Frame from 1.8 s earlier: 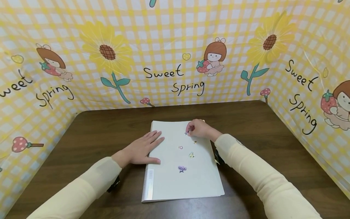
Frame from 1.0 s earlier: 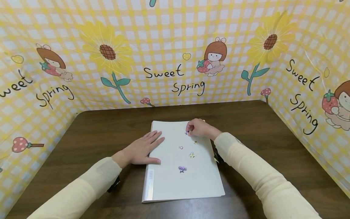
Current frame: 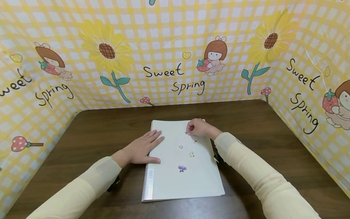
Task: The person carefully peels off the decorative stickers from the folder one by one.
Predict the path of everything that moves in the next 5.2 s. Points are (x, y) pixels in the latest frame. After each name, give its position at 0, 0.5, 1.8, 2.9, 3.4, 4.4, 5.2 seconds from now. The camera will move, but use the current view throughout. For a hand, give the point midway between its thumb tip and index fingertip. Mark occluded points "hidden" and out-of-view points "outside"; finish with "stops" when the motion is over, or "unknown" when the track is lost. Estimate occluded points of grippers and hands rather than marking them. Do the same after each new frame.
small dark purple cartoon sticker: (187, 133) (187, 132) (187, 132) (187, 133) (187, 133) (186, 131) (192, 127)
right hand: (182, 133) (183, 132) (183, 132) (182, 132) (182, 132) (180, 131) (185, 126)

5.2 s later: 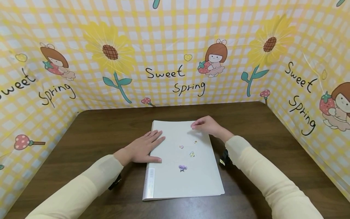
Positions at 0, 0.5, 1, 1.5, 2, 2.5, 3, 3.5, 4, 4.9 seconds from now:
small dark purple cartoon sticker: (192, 127) (197, 124) (210, 119) (215, 116) (215, 117) (215, 118) (214, 119) (214, 119) (215, 118) hidden
right hand: (186, 127) (194, 124) (206, 118) (211, 116) (211, 117) (210, 118) (210, 119) (210, 119) (211, 118) (200, 125)

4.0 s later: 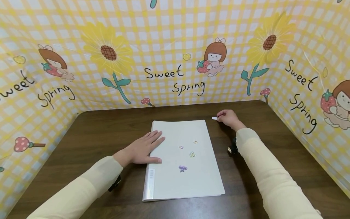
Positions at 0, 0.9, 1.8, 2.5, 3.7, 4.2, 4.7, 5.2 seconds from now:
right hand: (211, 118) (199, 124) (190, 139) (189, 141) stops

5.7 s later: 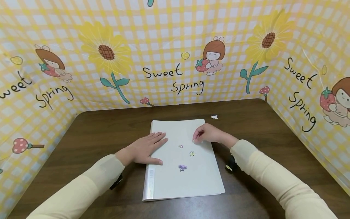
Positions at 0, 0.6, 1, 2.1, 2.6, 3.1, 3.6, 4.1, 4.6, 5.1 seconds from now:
small yellow-green sticker: (194, 141) (196, 137) (198, 133) (218, 117) (223, 114) stops
right hand: (189, 140) (191, 136) (193, 132) (212, 118) (217, 115) stops

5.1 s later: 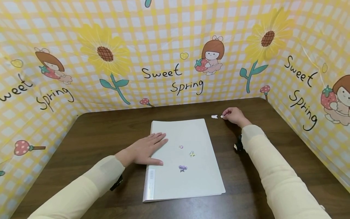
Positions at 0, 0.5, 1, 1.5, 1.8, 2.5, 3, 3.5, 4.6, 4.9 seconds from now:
right hand: (217, 116) (217, 116) (215, 118) (205, 124) (198, 129) (187, 145) (185, 153) stops

